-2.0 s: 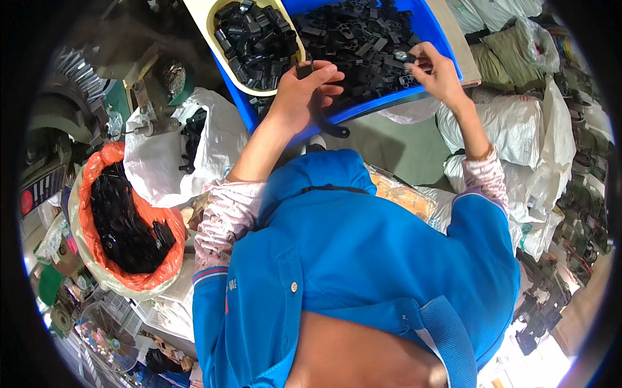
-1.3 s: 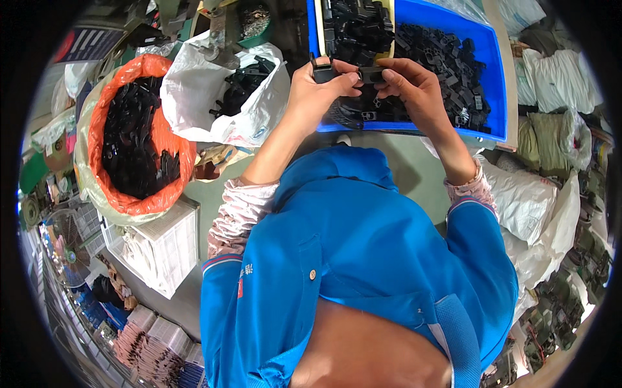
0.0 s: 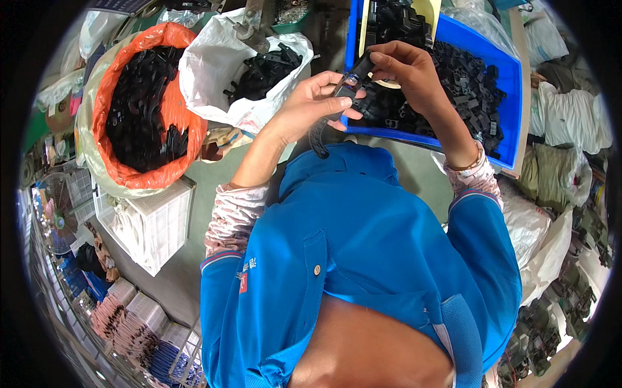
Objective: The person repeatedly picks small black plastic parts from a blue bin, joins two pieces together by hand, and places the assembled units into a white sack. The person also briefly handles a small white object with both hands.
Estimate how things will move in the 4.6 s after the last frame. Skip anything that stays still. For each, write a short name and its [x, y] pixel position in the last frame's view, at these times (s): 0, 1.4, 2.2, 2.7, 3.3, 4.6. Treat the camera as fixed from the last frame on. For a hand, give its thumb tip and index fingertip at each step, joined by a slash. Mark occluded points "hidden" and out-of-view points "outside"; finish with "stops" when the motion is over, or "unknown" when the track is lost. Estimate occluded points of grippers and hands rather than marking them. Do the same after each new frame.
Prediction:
curved black plastic strap: [328, 114] [311, 76] [248, 62] [224, 37] [223, 36] hidden
small black plastic buckle: [362, 67] [326, 65] [258, 52] [235, 26] [236, 27] hidden
small black plastic clip: hidden [408, 43] [277, 42] [249, 19] [253, 20] hidden
left hand: [350, 100]/[356, 85] [324, 81]/[307, 87] [251, 73]/[236, 77] [227, 43]/[228, 24] [224, 46]/[219, 39] [221, 74]/[221, 51]
right hand: [376, 57]/[368, 53] [413, 55]/[418, 44] [280, 52]/[274, 38] [258, 29]/[254, 13] outside [373, 56]/[290, 75]

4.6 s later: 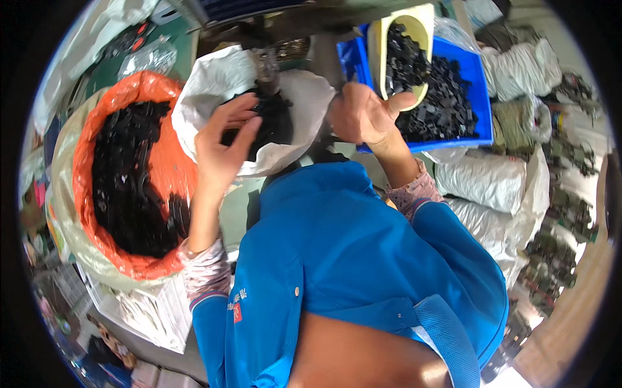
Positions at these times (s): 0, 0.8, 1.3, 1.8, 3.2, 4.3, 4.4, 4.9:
left hand: [255, 124]/[250, 97] [287, 141]/[272, 144] [308, 140]/[298, 149] [319, 137]/[307, 144] [304, 133]/[287, 123] [303, 137]/[276, 128] [310, 138]/[285, 126] [333, 145]/[320, 129]
right hand: [424, 98]/[354, 120] [271, 131]/[292, 111] [291, 142]/[295, 130] [309, 139]/[300, 132] [290, 121]/[304, 137] [276, 122]/[263, 158] [289, 112]/[288, 170] [311, 124]/[366, 188]

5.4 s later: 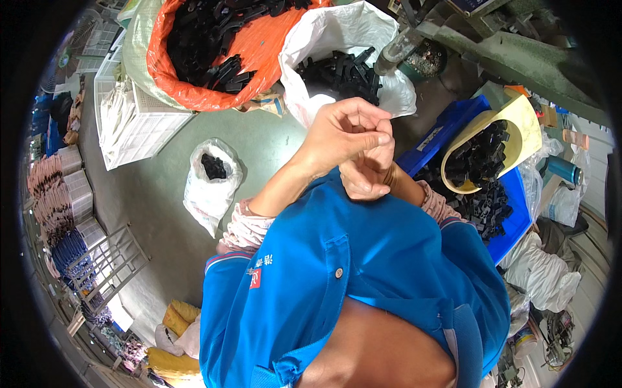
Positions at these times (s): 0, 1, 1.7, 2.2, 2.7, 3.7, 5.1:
left hand: [385, 139]/[389, 121] [383, 132]/[384, 124] [374, 119]/[379, 119] [370, 124]/[377, 116] [384, 135]/[381, 112] [379, 143]/[377, 122] [373, 149]/[368, 137]
right hand: [381, 109]/[363, 183] [386, 119]/[363, 188] [381, 114]/[357, 184] [383, 112]/[339, 165] [390, 117]/[336, 123] [372, 125]/[368, 126] [368, 133]/[371, 130]

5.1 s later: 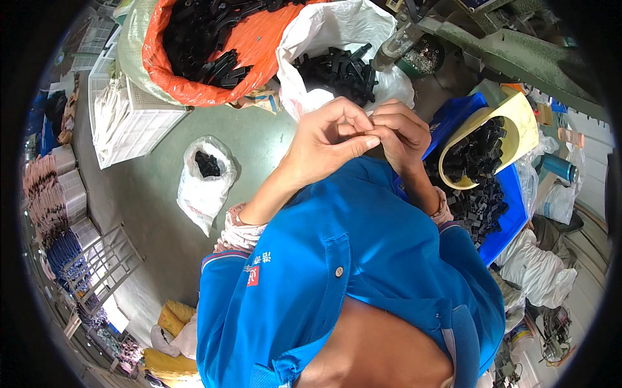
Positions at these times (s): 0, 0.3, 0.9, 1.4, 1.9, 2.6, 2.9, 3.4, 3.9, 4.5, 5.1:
left hand: [373, 143]/[368, 131] [373, 146]/[363, 135] [372, 136]/[360, 120] [349, 121]/[341, 109] [345, 118]/[340, 112] [362, 118]/[361, 108] [380, 133]/[381, 127] [369, 131]/[369, 125] [364, 128]/[362, 125] [359, 130]/[358, 124] [374, 128]/[372, 134]
right hand: [367, 128]/[371, 125] [368, 130]/[370, 127] [368, 121]/[366, 115] [383, 107]/[371, 111] [384, 104]/[373, 109] [399, 111]/[379, 119] [392, 118]/[361, 122] [384, 121]/[371, 129] [371, 119]/[367, 127] [368, 118]/[366, 129] [411, 151]/[404, 162]

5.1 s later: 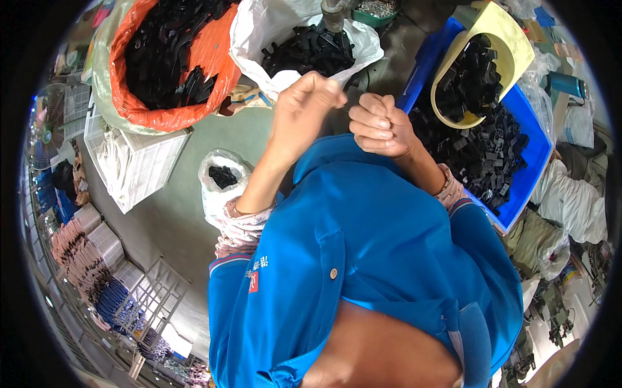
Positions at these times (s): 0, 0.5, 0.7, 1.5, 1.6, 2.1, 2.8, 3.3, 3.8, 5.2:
left hand: [334, 89]/[336, 96] [386, 126]/[388, 117] [388, 123]/[383, 118] [392, 136]/[389, 123] [392, 132]/[386, 116] [386, 119]/[389, 112] [386, 115]/[385, 119] [385, 105]/[386, 116] [385, 112]/[385, 118] [364, 96]/[371, 103]
right hand: [385, 100]/[381, 114] [400, 116]/[383, 136] [395, 118]/[380, 136] [390, 130]/[382, 138] [385, 126]/[376, 138] [379, 114]/[383, 142] [380, 114]/[377, 143] [399, 112]/[335, 110] [399, 109]/[376, 140] [378, 97]/[396, 79]

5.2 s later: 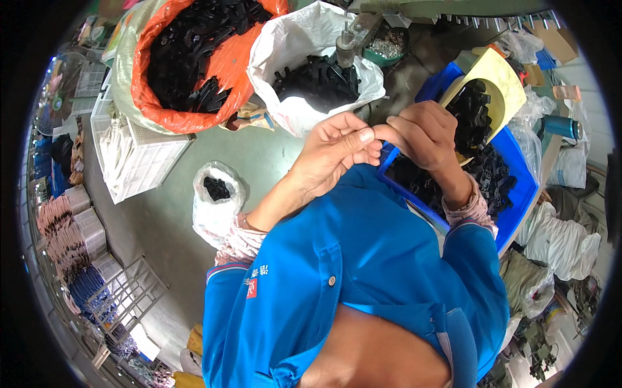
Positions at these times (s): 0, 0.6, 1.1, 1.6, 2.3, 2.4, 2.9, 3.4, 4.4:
left hand: [363, 130]/[368, 136] [366, 137]/[370, 135] [375, 131]/[381, 118] [363, 129]/[367, 117] [363, 139]/[371, 123] [363, 139]/[371, 123] [363, 142]/[369, 124] [362, 143]/[363, 129] [357, 133]/[358, 127]
right hand: [375, 132]/[393, 117] [377, 138]/[393, 131] [378, 123]/[391, 121] [370, 122]/[380, 117] [370, 131]/[385, 125] [371, 130]/[385, 125] [369, 134]/[384, 127] [368, 136]/[384, 129] [370, 139]/[375, 126]

